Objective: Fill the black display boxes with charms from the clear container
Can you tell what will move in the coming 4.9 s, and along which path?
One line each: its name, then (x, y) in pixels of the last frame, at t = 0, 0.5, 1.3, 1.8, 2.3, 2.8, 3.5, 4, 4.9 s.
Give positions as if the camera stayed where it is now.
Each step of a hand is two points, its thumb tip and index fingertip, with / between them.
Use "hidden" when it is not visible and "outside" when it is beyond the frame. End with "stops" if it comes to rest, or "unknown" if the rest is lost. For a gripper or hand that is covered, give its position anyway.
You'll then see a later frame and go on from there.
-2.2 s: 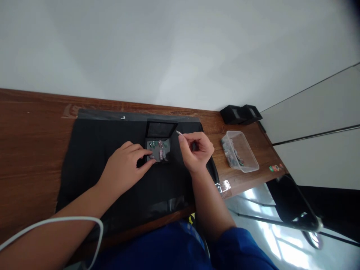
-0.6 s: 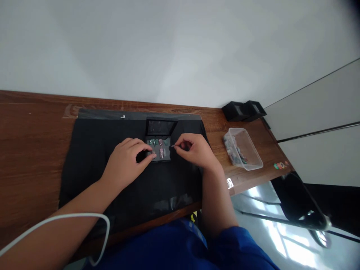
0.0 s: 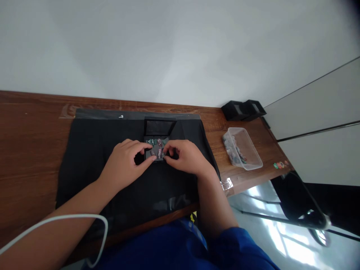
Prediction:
small silver charm: hidden hidden hidden (146, 148) (136, 151) (136, 151) (136, 151) (136, 151) hidden
small pink charm: hidden hidden hidden (145, 145) (137, 144) (132, 143) (136, 143) (139, 144) (151, 153)
left hand: (153, 155)/(152, 148) (155, 156)/(154, 147) (155, 155)/(156, 151) (144, 145)/(144, 148) (136, 139)/(136, 144) (131, 136)/(132, 142) (136, 137)/(137, 139) (138, 140)/(137, 135) (148, 156)/(150, 153)
right hand: (167, 157)/(163, 154) (161, 157)/(159, 152) (160, 155)/(157, 153) (163, 151)/(161, 152) (159, 151)/(158, 148) (160, 153)/(153, 151) (159, 153)/(157, 151) (153, 161)/(150, 162) (162, 155)/(158, 155)

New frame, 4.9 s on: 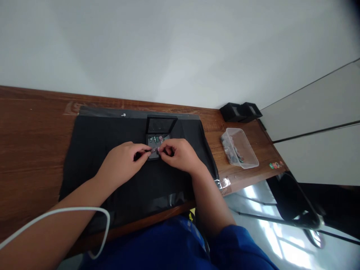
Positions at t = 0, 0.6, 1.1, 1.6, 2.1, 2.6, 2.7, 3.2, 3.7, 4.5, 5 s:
left hand: (149, 153)/(151, 151) (149, 154)/(152, 151) (153, 157)/(158, 157) (153, 158)/(159, 154) (153, 157)/(157, 153) (150, 153)/(156, 149) (151, 152)/(155, 145) (156, 150)/(154, 140) (153, 152)/(148, 130) (129, 128)/(114, 113) (140, 148)/(138, 139)
right hand: (163, 153)/(159, 153) (172, 147)/(170, 147) (168, 150)/(168, 152) (167, 148)/(162, 143) (165, 148)/(160, 146) (163, 150)/(159, 147) (163, 149)/(159, 147) (152, 158)/(150, 147) (149, 160)/(146, 147) (168, 152)/(167, 143) (168, 153)/(168, 142)

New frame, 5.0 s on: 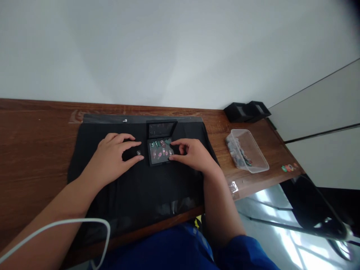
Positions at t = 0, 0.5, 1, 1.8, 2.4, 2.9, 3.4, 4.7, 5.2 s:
black hinged display box: (161, 145) (161, 146) (163, 144) (163, 144) (163, 144) (163, 144) (163, 144) (161, 152) (161, 155)
left hand: (141, 154)/(140, 145) (140, 151)/(139, 146) (140, 150)/(136, 150) (154, 165)/(148, 163) (156, 173)/(151, 174) (156, 171)/(159, 158) (158, 167)/(148, 172) (155, 166)/(145, 133) (154, 171)/(144, 130)
right hand: (170, 158)/(170, 146) (170, 148)/(171, 142) (169, 139)/(169, 143) (152, 162)/(140, 158) (146, 174)/(142, 169) (161, 161)/(158, 154) (254, 147)/(255, 143) (177, 135)/(172, 130) (174, 168)/(171, 164)

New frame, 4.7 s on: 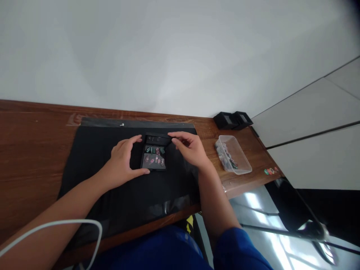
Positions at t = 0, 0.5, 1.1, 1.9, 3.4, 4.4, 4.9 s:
black hinged display box: (155, 154) (155, 155) (152, 163) (153, 159) (265, 155) (263, 161) hidden
left hand: (148, 168)/(141, 137) (148, 173)/(140, 134) (148, 176)/(147, 143) (147, 174)/(146, 139) (148, 160)/(143, 144) (145, 162)/(143, 148) (144, 163)/(144, 148)
right hand: (171, 139)/(166, 134) (166, 169)/(164, 165) (162, 181)/(160, 177) (158, 175)/(154, 140) (246, 151)/(263, 150) (261, 161)/(265, 163) (219, 161)/(242, 150)

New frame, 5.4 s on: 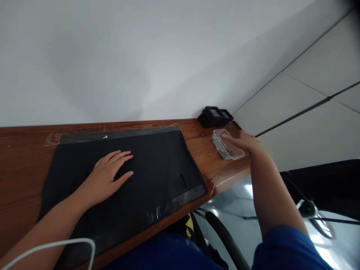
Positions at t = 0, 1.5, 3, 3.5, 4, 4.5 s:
black hinged display box: hidden (132, 149) (129, 158) (133, 159) (133, 159) (136, 167)
right hand: (220, 131)/(236, 128) (129, 166)/(136, 138) (128, 188)/(130, 140) (130, 184)/(131, 142) (131, 192)/(130, 144) (131, 204)/(137, 153)

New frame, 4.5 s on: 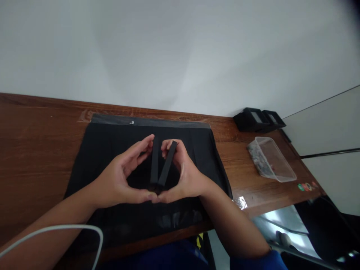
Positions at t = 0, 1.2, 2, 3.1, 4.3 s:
black hinged display box: (161, 167) (163, 152) (157, 152) (153, 151) (152, 150)
left hand: (152, 196)/(152, 136) (145, 156)/(144, 161) (152, 170)/(155, 167) (158, 178)/(163, 160) (156, 177)/(163, 160)
right hand: (153, 212)/(165, 150) (172, 150)/(180, 129) (157, 175)/(171, 125) (206, 138)/(203, 131) (269, 158)/(269, 158)

